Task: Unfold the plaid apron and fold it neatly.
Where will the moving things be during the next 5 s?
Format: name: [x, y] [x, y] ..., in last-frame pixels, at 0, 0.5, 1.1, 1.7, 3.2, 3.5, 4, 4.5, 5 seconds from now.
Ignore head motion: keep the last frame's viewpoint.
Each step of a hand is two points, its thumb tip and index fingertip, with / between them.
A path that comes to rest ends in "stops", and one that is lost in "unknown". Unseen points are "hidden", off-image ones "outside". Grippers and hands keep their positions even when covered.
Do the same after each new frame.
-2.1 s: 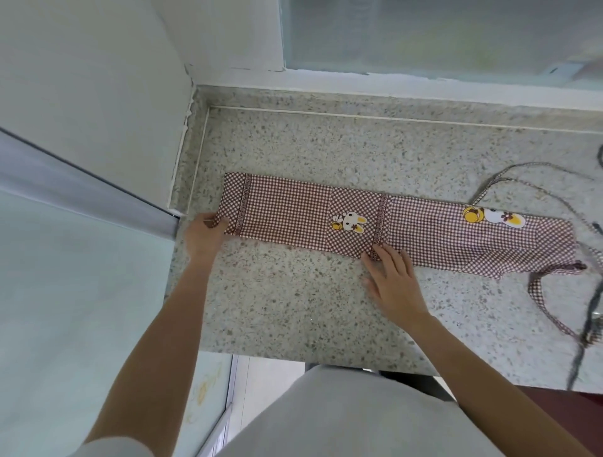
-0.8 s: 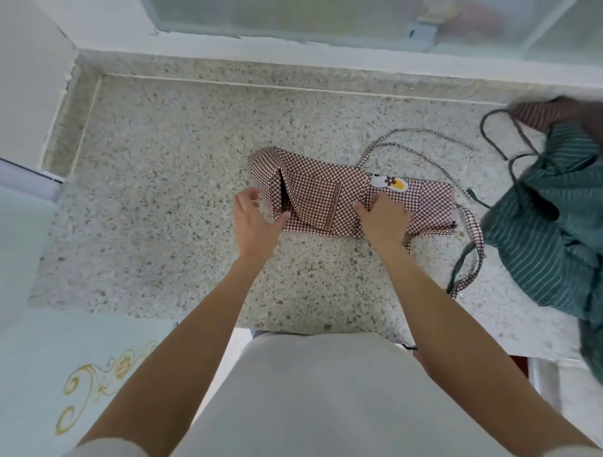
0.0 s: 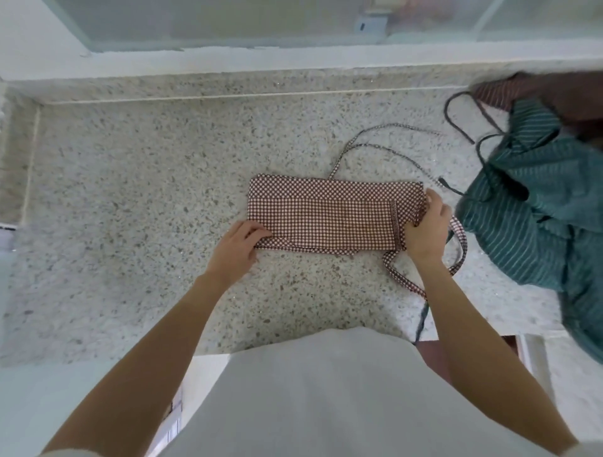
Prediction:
red-and-white plaid apron: [334, 215] [335, 225] [333, 226] [341, 228] [374, 195] [373, 195] [379, 181] [377, 182] [343, 204]
left hand: [250, 250]/[266, 234] [250, 254]/[263, 236] [261, 192]/[268, 176] [274, 295]/[282, 279] [383, 163]/[389, 153] [340, 224]/[355, 193] [348, 198]/[353, 181] [361, 159]/[346, 147] [326, 194]/[319, 181]
right hand: [415, 224]/[429, 191] [418, 240]/[417, 223] [339, 254]/[339, 239] [365, 243]/[363, 235] [385, 236]/[394, 231] [370, 249]/[378, 233] [406, 198]/[404, 203] [407, 173]/[421, 177] [364, 226]/[367, 240]

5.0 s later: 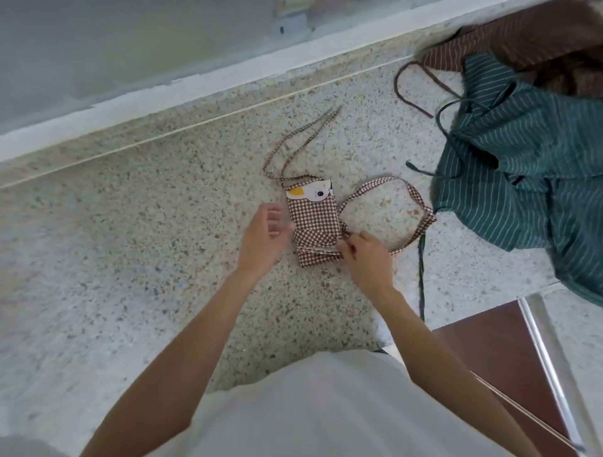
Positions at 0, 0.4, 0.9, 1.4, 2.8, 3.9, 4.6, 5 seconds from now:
red-and-white plaid apron: [315, 221] [311, 236] [302, 232] [308, 254] [350, 253] [272, 326] [275, 229] [272, 228]
left hand: [293, 221]/[282, 207] [309, 249]/[298, 221] [292, 244]/[286, 217] [291, 269]/[296, 249] [284, 299]/[285, 312] [220, 288]/[222, 271] [275, 281]/[282, 267] [291, 284]/[279, 267]
right hand: [341, 239]/[348, 250] [328, 245]/[328, 234] [311, 245]/[310, 209] [325, 266]/[325, 242] [367, 266]/[364, 272] [293, 302]/[283, 289] [295, 246]/[289, 231] [298, 251]/[284, 235]

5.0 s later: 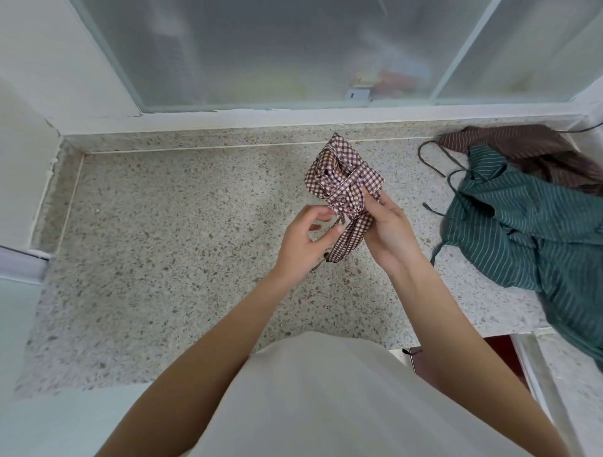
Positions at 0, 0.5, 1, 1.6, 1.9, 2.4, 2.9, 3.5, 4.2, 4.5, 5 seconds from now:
red-and-white plaid apron: [343, 178] [355, 178] [325, 227] [294, 208] [300, 199] [299, 196] [300, 195] [295, 221] stops
left hand: [342, 226]/[336, 215] [288, 216]/[299, 217] [305, 192]/[301, 193] [280, 217]/[281, 212] [297, 217]/[300, 209] [291, 236]/[283, 231] [265, 211]/[262, 214] [280, 211]/[283, 205] [283, 219]/[286, 214] [278, 211]/[279, 210] [283, 211]/[280, 213]
right hand: [358, 193]/[350, 183] [365, 192]/[363, 188] [335, 222]/[344, 221] [300, 212]/[309, 212] [310, 198]/[309, 186] [304, 222]/[298, 220] [304, 215]/[294, 211] [279, 206]/[279, 209] [284, 207]/[285, 208] [286, 213]/[285, 212] [289, 213]/[288, 213]

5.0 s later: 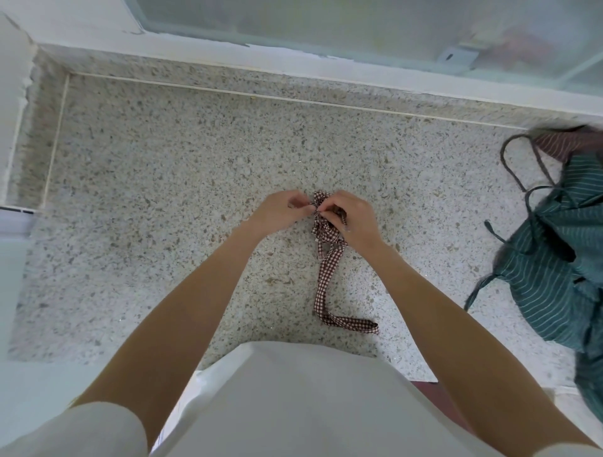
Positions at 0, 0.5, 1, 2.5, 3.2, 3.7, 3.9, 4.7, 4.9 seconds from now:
red-and-white plaid apron: [327, 226] [324, 224] [328, 217] [317, 220] [311, 208] [312, 212] [313, 215] [316, 225] [323, 247]
left hand: [315, 207]/[311, 205] [297, 190]/[297, 197] [287, 189]/[281, 195] [308, 204]/[311, 197] [305, 212]/[300, 217] [297, 204]/[299, 204] [293, 203]/[290, 202] [323, 339]/[336, 326] [334, 353]/[337, 338]
right hand: [323, 211]/[321, 210] [320, 210]/[316, 209] [331, 211]/[329, 208] [314, 206]/[321, 193] [310, 215]/[312, 212] [322, 224]/[324, 224] [327, 230]/[325, 226] [368, 359]/[380, 343] [391, 380]/[395, 373]

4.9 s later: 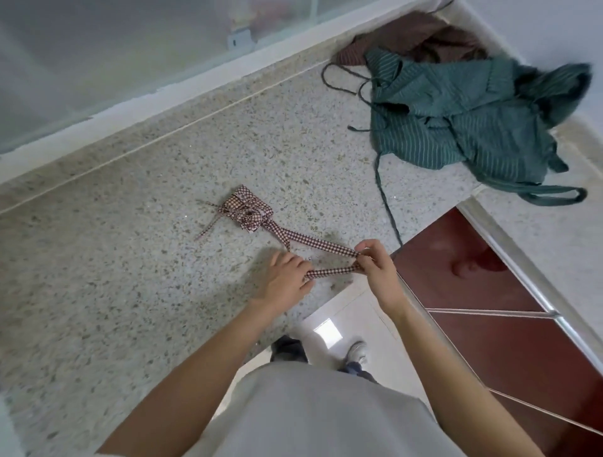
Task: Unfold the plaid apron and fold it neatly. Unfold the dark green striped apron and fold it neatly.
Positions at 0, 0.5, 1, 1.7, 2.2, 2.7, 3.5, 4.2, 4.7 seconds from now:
red-and-white plaid apron: [248, 209] [400, 282] outside outside outside outside outside outside outside
left hand: [315, 278]/[312, 268] [512, 245]/[531, 238] outside outside outside outside outside outside [498, 102]/[495, 87]
right hand: [359, 258]/[355, 249] [545, 247]/[544, 251] outside outside unknown

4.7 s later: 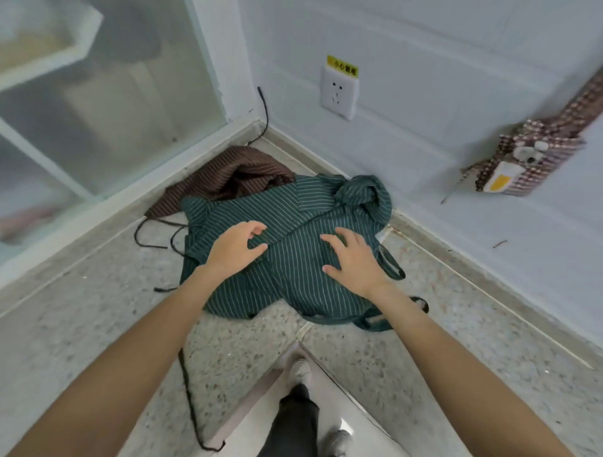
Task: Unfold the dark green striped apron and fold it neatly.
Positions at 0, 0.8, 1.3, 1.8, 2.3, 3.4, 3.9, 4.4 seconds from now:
dark green striped apron: [292, 250] [299, 235] [267, 247] [269, 249] [263, 267] outside outside outside
left hand: [266, 244]/[264, 226] [291, 181]/[294, 172] [231, 227]/[225, 219] [238, 246]/[258, 220] [219, 272]/[218, 248] outside outside outside
right hand: [323, 264]/[322, 233] [354, 195]/[349, 194] [271, 274]/[289, 221] [312, 255]/[299, 221] [295, 255]/[286, 221] outside outside outside

